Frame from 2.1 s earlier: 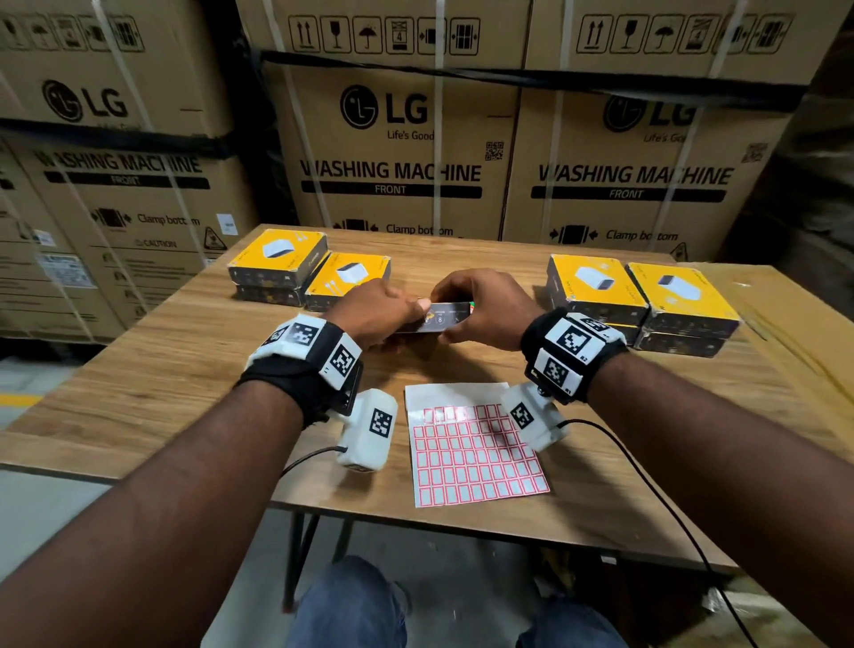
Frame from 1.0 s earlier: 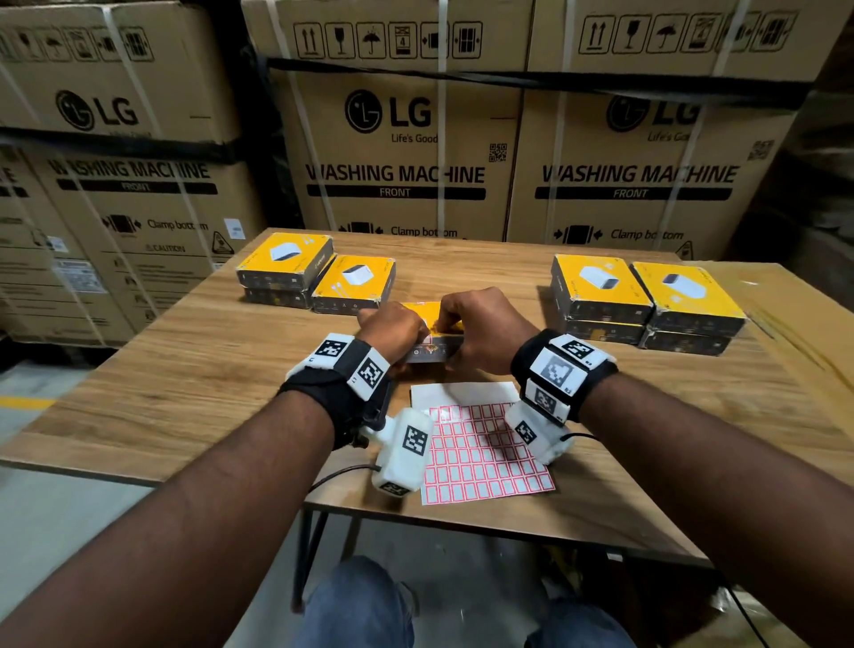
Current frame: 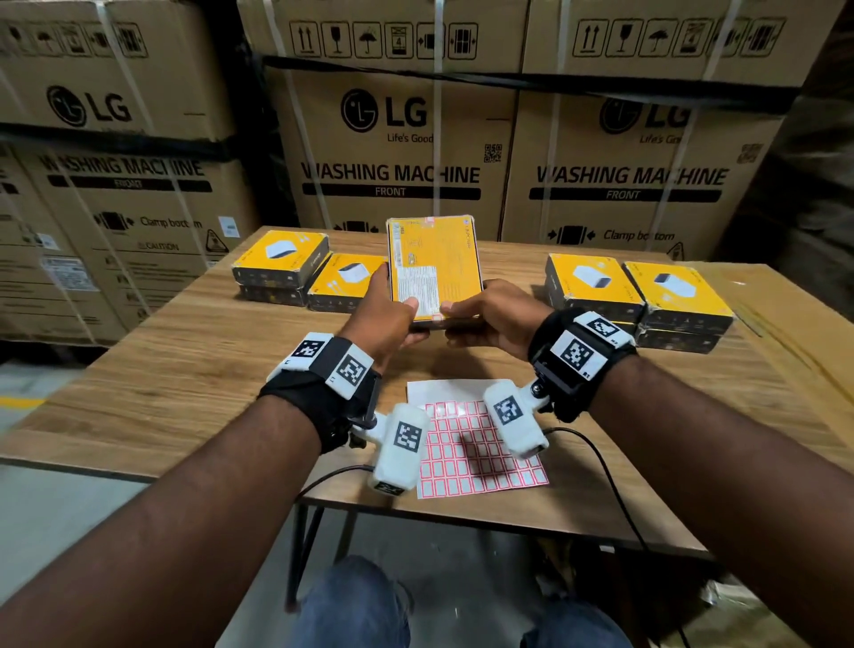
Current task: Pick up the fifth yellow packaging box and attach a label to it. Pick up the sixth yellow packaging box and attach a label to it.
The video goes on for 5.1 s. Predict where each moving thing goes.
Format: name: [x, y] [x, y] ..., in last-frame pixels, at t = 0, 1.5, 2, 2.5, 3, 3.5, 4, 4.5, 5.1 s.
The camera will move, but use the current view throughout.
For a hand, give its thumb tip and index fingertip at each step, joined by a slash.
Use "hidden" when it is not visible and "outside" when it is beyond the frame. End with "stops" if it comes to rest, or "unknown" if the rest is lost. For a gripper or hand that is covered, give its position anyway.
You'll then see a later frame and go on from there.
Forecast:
yellow packaging box: [435, 269] [458, 269] [491, 286] [567, 328] [687, 364] [701, 378] [691, 378] [705, 364] [705, 364]
left hand: [412, 299]/[405, 264] [443, 304]/[422, 252] [482, 305]/[454, 261] [540, 317]/[527, 345] [666, 350]/[643, 371] [679, 365]/[649, 376] [658, 365]/[627, 353] [449, 327]/[432, 299] [324, 318]/[310, 292]
right hand: [443, 311]/[442, 315] [463, 319]/[485, 256] [518, 253]/[513, 285] [584, 289]/[589, 308] [696, 352]/[706, 367] [705, 375]/[717, 386] [704, 373]/[737, 357] [505, 316]/[525, 291] [369, 309]/[384, 277]

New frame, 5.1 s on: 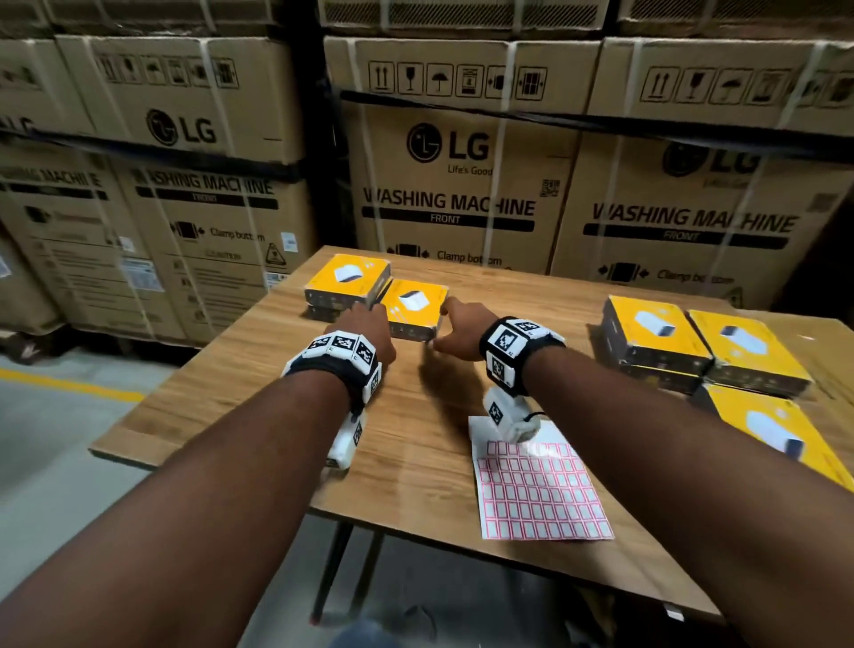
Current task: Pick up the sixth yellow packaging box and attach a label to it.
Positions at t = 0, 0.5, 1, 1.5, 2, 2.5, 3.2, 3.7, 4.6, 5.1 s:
yellow packaging box: [414, 307] [415, 311] [440, 300] [489, 326] [518, 346] [510, 366] stops
sheet of red-bordered labels: [536, 481] [536, 481] [536, 481] [536, 481] [536, 481] [536, 481] [536, 481] [537, 495] [557, 498] [557, 498]
small red-bordered label: hidden hidden hidden hidden hidden hidden hidden hidden [536, 398] [536, 375]
left hand: [388, 346]/[376, 319] [398, 345]/[385, 316] [432, 299]/[410, 266] [484, 293]/[457, 273] [500, 341]/[495, 353] [498, 372]/[475, 366] [481, 436]/[470, 437] [474, 411]/[483, 410] [477, 402]/[457, 381] [505, 399]/[482, 348]
right hand: [433, 341]/[447, 310] [425, 344]/[436, 318] [463, 300]/[472, 269] [514, 284]/[519, 284] [520, 342]/[547, 316] [533, 398]/[542, 362] [504, 466]/[502, 439] [496, 442]/[490, 420] [535, 396]/[539, 396] [535, 386]/[537, 376]

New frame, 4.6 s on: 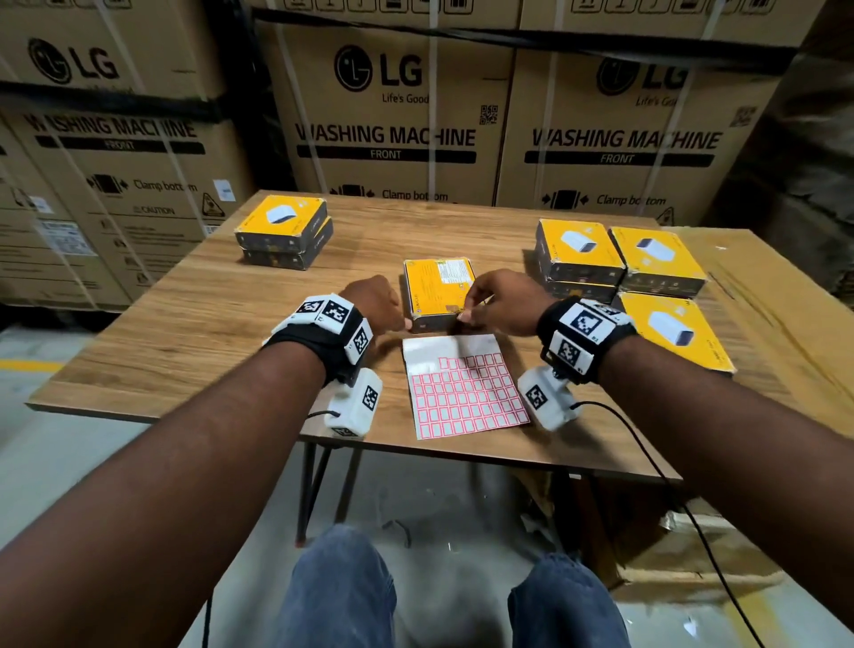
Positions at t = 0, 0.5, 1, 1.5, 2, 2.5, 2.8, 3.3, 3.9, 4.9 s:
yellow packaging box: [439, 293] [441, 285] [428, 279] [426, 285] [426, 281] [425, 282] [423, 282] [423, 280] [422, 282] [429, 284]
small red-bordered label: [463, 315] [463, 295] [445, 268] [437, 342] [422, 358] [419, 351] [429, 353] [434, 343] [424, 357] [445, 287]
left hand: [411, 325]/[393, 309] [438, 321]/[417, 276] [420, 273]/[427, 268] [416, 279]/[427, 268] stops
right hand: [461, 314]/[466, 313] [463, 305]/[464, 296] [452, 277]/[450, 268] [440, 336]/[441, 336] [423, 358]/[425, 356] [435, 359]/[422, 350] [439, 357]/[431, 354] [435, 334]/[433, 338] [428, 359]/[424, 352] [450, 284]/[454, 288]

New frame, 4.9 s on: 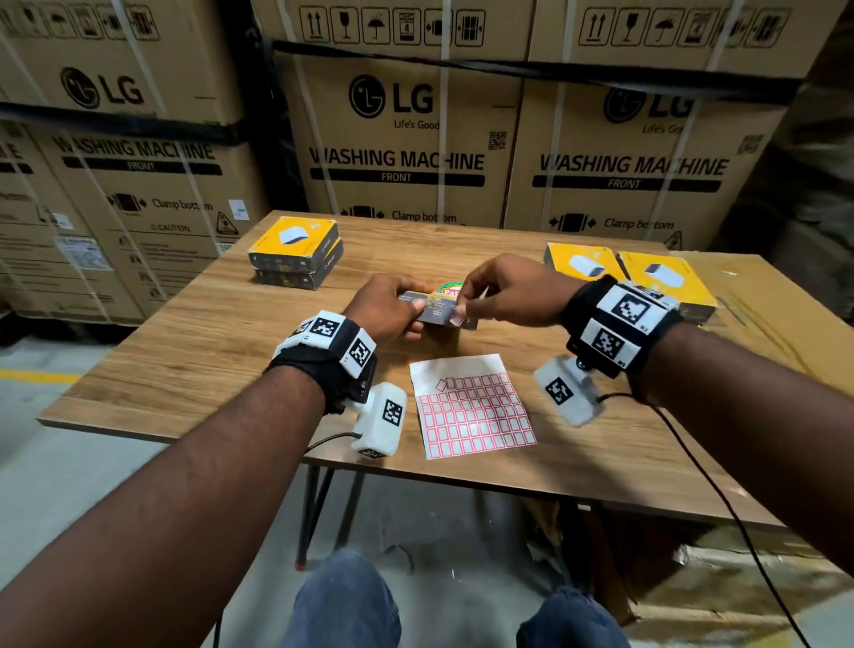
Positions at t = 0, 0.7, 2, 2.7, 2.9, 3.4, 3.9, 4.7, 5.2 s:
yellow packaging box: [438, 309] [448, 312] [444, 306] [445, 310] [448, 304] [438, 274] [448, 260] [450, 251] [448, 252]
small red-bordered label: [454, 311] [442, 301] [442, 304] [437, 301] hidden hidden hidden hidden hidden
left hand: [422, 298]/[432, 287] [426, 297]/[438, 287] [443, 291]/[434, 293] [439, 274]/[435, 298] [446, 273]/[436, 291] [414, 276]/[409, 260] [428, 268]/[398, 260] [450, 279]/[410, 251] [422, 261]/[400, 257]
right hand: [458, 308]/[462, 313] [436, 283]/[441, 285] [446, 328]/[451, 296] [445, 325]/[448, 302] [446, 328]/[452, 295] [443, 318]/[447, 278] [433, 283]/[468, 275] [468, 251]/[474, 256] [444, 283]/[472, 257]

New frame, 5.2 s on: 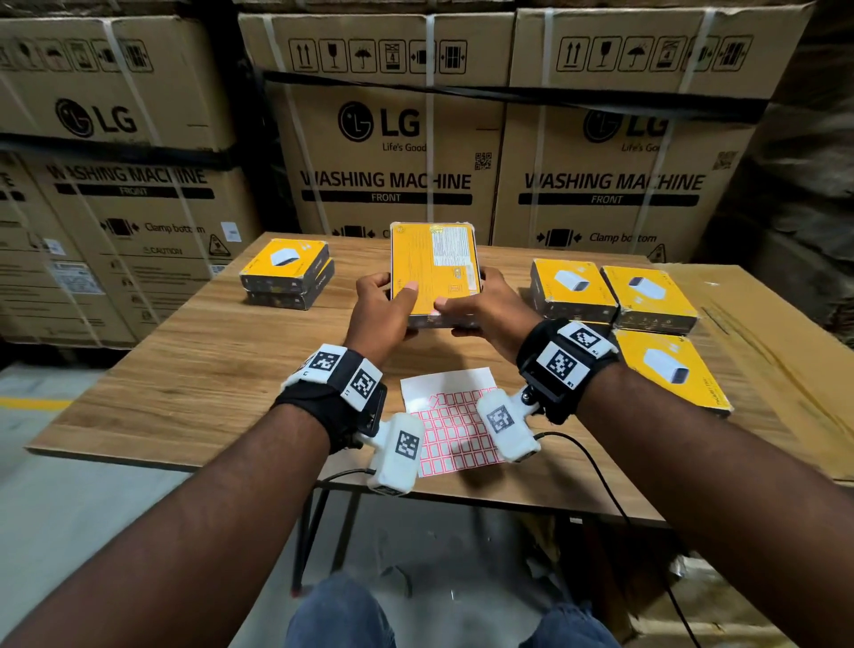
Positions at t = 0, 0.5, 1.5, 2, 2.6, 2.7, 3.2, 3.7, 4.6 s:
yellow packaging box: [435, 271] [439, 305] [429, 308] [428, 317] [429, 328] stops
sheet of red-bordered labels: [454, 422] [454, 422] [454, 422] [454, 422] [454, 422] [454, 422] [473, 436] [479, 440] [469, 427]
left hand: [410, 280]/[389, 276] [405, 273]/[373, 256] [400, 318]/[403, 323] [406, 313]/[405, 337] [420, 388]/[402, 380] [420, 392]/[403, 392] [431, 408]/[413, 401] [432, 416]/[419, 402] [425, 387]/[433, 368]
right hand: [432, 301]/[460, 275] [466, 282]/[459, 279] [449, 325]/[472, 322] [454, 340]/[459, 308] [450, 369]/[453, 361] [443, 398]/[443, 385] [445, 412]/[434, 389] [453, 403]/[437, 396] [447, 393]/[444, 387]

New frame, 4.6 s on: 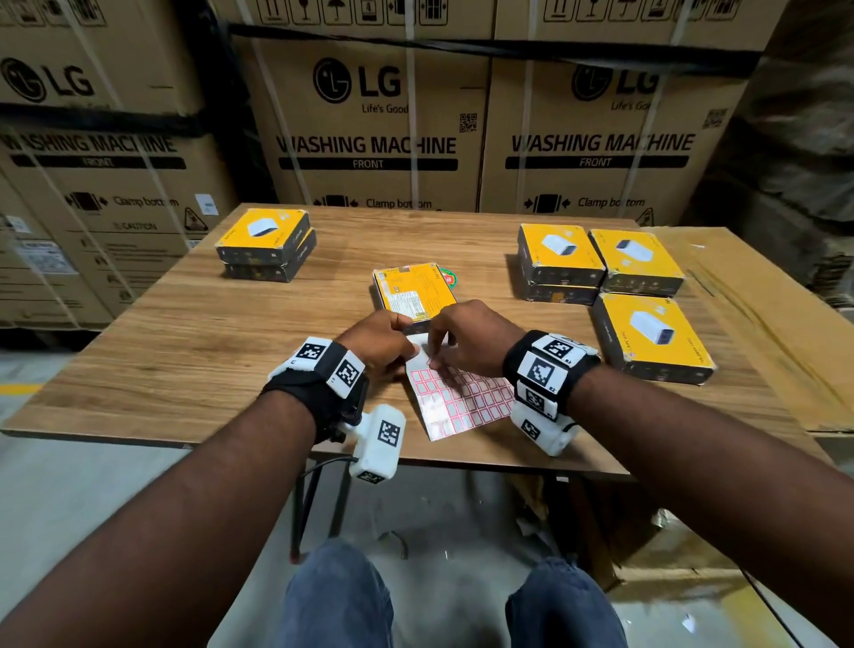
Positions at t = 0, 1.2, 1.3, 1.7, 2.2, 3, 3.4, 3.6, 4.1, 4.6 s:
small red-bordered label: [434, 361] [437, 310] [426, 306] [419, 279] hidden hidden hidden hidden hidden [406, 283]
left hand: [412, 356]/[420, 336] [408, 338]/[386, 298] [407, 327]/[382, 289] [388, 275]/[387, 261] [396, 270]/[401, 264] stops
right hand: [434, 361]/[431, 356] [435, 309]/[437, 310] [425, 306]/[429, 308] [420, 284]/[422, 286] [415, 273]/[409, 268] [416, 271]/[404, 239] [415, 271]/[402, 240] [414, 272]/[404, 241] [416, 271]/[406, 249] [409, 269]/[407, 244]

